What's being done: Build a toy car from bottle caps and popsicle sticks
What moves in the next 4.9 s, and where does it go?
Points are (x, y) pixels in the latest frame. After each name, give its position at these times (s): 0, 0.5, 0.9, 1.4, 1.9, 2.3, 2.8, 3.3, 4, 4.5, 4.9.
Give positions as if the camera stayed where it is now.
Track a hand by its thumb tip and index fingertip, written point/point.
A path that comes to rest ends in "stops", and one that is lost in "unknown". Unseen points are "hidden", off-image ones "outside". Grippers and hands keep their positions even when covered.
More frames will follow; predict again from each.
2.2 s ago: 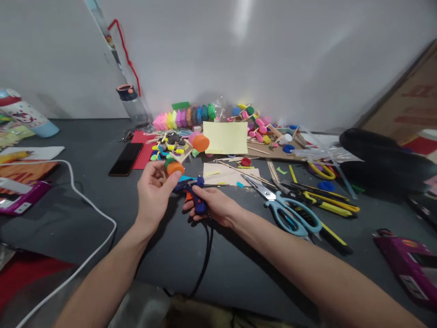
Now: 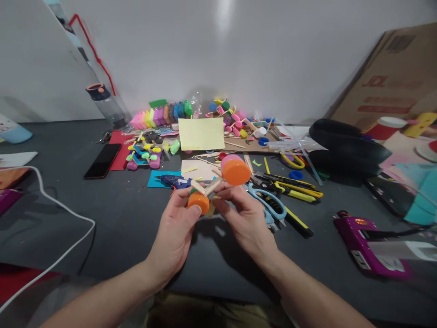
toy car of sticks with bottle cap wheels: (214, 186) (217, 205) (224, 230) (231, 219) (230, 218) (228, 225) (228, 225) (228, 228) (226, 220) stops
small yellow paper strip: (211, 209) (248, 203) (244, 222) (242, 224) (232, 235) (229, 234) (229, 230) (228, 229) (225, 219) stops
left hand: (202, 203)/(197, 192) (206, 220)/(199, 209) (221, 254)/(207, 238) (234, 226)/(230, 234) (226, 232)/(233, 238) (217, 227)/(228, 224) (220, 223)/(230, 224) (216, 224)/(228, 224) (211, 233)/(224, 221) (213, 222)/(221, 217) (214, 217)/(221, 216)
right hand: (215, 198)/(216, 202) (247, 188)/(251, 192) (251, 213)/(252, 218) (239, 217)/(245, 228) (242, 245)/(234, 235) (240, 242)/(231, 236) (233, 235)/(230, 235) (233, 234)/(229, 233) (230, 221)/(227, 219) (230, 220)/(226, 219) (229, 216)/(225, 218)

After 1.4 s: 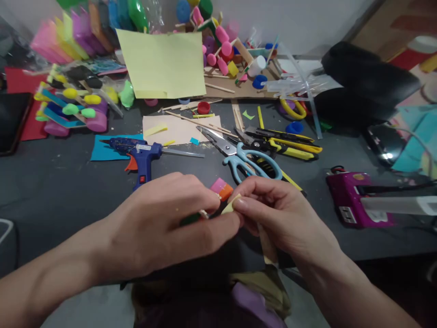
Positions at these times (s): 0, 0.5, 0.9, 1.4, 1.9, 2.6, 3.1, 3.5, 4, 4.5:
toy car of sticks with bottle cap wheels: (213, 202) (213, 197) (211, 203) (211, 202) (211, 205) (208, 194) (208, 192) (206, 192) stops
small yellow paper strip: (231, 206) (215, 219) (212, 216) (212, 208) (211, 206) (208, 192) (208, 194) (206, 193) (206, 195) (203, 194)
left hand: (218, 215)/(212, 225) (207, 220)/(217, 225) (195, 207)/(211, 202) (199, 202)/(213, 200) (195, 202)/(211, 200) (190, 212)/(206, 196) (191, 199)/(202, 190) (192, 193)/(202, 189) (194, 189)/(200, 191) (193, 190)/(201, 191)
right hand: (227, 197)/(235, 209) (230, 229)/(219, 220) (227, 224)/(215, 217) (218, 213)/(214, 213) (218, 211)/(212, 211) (214, 195)/(210, 194) (213, 194)/(208, 194) (213, 190)/(207, 192) (213, 193)/(206, 194) (210, 193)/(204, 195)

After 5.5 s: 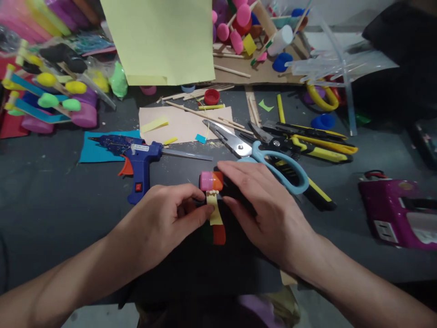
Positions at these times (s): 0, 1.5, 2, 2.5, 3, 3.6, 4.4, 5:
toy car of sticks with bottle cap wheels: (214, 207) (209, 216) (208, 213) (211, 219) (216, 218) (215, 216) stops
small yellow paper strip: (214, 210) (209, 223) (209, 219) (213, 232) (220, 224) (218, 220) (218, 214) (219, 215)
left hand: (214, 205)/(208, 212) (211, 200)/(193, 225) (207, 199)/(195, 222) (212, 201)/(205, 225) (211, 200)/(225, 208) (218, 209)/(239, 196) (219, 206)/(242, 192) (217, 209)/(237, 190)
right hand: (230, 195)/(214, 170) (218, 192)/(204, 182) (223, 215)/(210, 204) (219, 209)/(205, 191) (226, 208)/(213, 186) (225, 213)/(213, 187) (232, 207)/(217, 184) (229, 209)/(218, 216)

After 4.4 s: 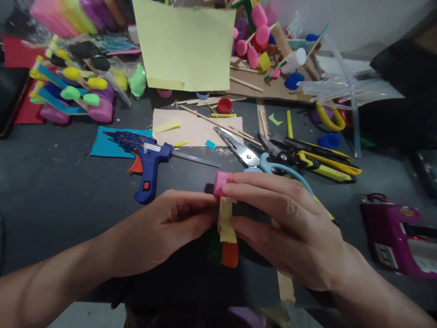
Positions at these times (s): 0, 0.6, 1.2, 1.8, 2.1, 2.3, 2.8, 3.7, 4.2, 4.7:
small yellow paper strip: (227, 221) (227, 222) (227, 218) (221, 218) (222, 218) (222, 215) (224, 218) (234, 219) (245, 237) (232, 235)
left hand: (229, 214)/(252, 202) (226, 216)/(245, 199) (227, 217)/(247, 201) (223, 211)/(244, 197) (223, 215)/(242, 198) (222, 242)/(242, 201) (229, 264)/(245, 226) (237, 256)/(242, 240) (235, 264)/(253, 233) (239, 256)/(256, 220)
right hand: (240, 216)/(229, 191) (237, 217)/(227, 224) (237, 223)/(229, 226) (230, 216)/(218, 224) (233, 217)/(221, 223) (239, 225)/(225, 222) (233, 217)/(222, 227) (242, 218)/(239, 228) (243, 216)/(250, 235) (238, 213)/(236, 236)

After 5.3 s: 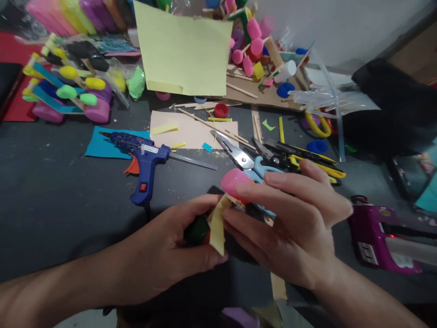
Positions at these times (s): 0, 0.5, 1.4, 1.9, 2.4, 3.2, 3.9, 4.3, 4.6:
small yellow paper strip: (218, 228) (217, 236) (217, 221) (218, 222) (221, 226) (227, 229) (220, 223) (211, 224) (209, 213)
left hand: (232, 253)/(239, 222) (230, 255)/(244, 210) (234, 257)/(242, 219) (234, 257)/(243, 222) (233, 254)/(242, 224) (197, 204)/(216, 200) (203, 205)/(219, 196) (212, 208)/(227, 209) (213, 207)/(228, 202)
right hand: (228, 208)/(223, 216) (239, 220)/(233, 220) (232, 207)/(230, 219) (232, 203)/(235, 208) (233, 203)/(226, 209) (228, 206)/(224, 207) (231, 206)/(217, 208) (236, 217)/(212, 213) (230, 220)/(210, 214)

